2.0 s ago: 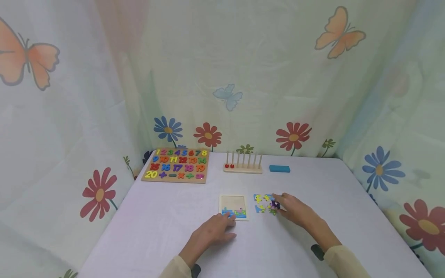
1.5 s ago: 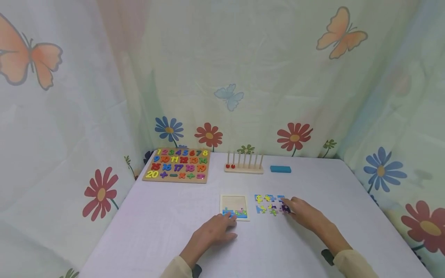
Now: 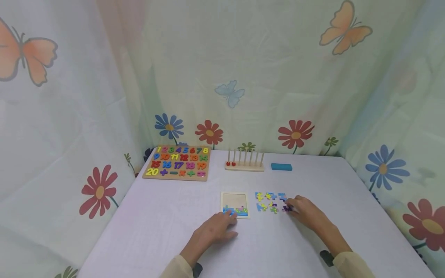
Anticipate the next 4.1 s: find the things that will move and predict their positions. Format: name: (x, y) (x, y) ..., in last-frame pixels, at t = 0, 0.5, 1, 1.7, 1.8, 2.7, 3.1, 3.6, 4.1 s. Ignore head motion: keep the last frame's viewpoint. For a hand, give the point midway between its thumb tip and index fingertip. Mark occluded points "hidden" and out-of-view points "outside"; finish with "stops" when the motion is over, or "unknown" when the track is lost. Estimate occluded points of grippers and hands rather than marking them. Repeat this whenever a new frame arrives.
right hand: (297, 210) (296, 209) (296, 207) (296, 207) (296, 207) (260, 207) (243, 210) stops

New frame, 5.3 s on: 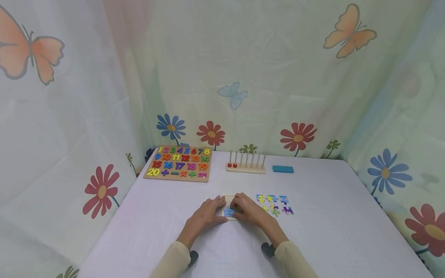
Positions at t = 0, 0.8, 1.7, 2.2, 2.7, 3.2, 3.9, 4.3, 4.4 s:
blue corner jigsaw piece: (228, 212) (228, 212) (229, 213) (229, 212) (237, 210) (254, 212) (265, 220) stops
right hand: (242, 213) (241, 213) (241, 211) (241, 210) (250, 208) (267, 211) (277, 218) stops

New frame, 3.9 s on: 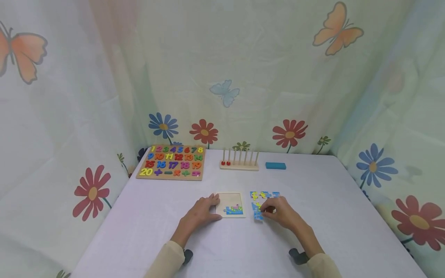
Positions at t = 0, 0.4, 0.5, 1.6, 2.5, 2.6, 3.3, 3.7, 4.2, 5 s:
right hand: (270, 214) (271, 217) (271, 217) (262, 208) (241, 207) stops

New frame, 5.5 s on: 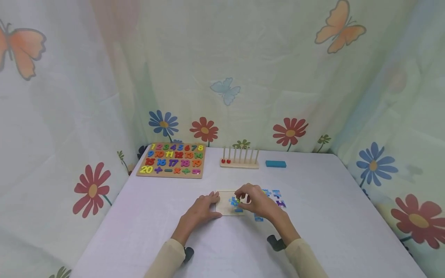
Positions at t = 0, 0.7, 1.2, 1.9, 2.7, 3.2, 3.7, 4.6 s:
blue and green jigsaw piece: (235, 202) (254, 201) (265, 209) (272, 216) stops
right hand: (246, 202) (265, 202) (277, 210) (282, 216) (282, 218) (278, 212) (253, 207) (249, 207)

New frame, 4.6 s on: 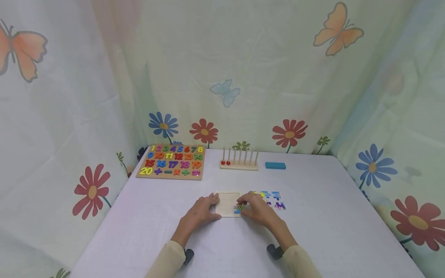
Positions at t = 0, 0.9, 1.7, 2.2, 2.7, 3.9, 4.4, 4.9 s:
pink, green and blue jigsaw piece: (238, 209) (237, 209) (238, 210) (237, 210) (235, 210) (253, 207) (267, 207) (281, 212)
right hand: (249, 209) (248, 209) (248, 209) (247, 207) (245, 207) (264, 202) (278, 202) (291, 207)

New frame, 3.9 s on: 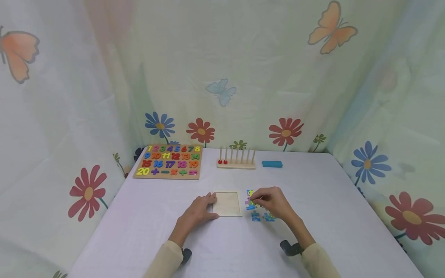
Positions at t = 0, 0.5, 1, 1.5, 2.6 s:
pink, green and blue jigsaw piece: (250, 205) (265, 205) (278, 210) (283, 216) (283, 217)
right hand: (261, 200) (275, 201) (288, 205) (293, 209) (295, 211)

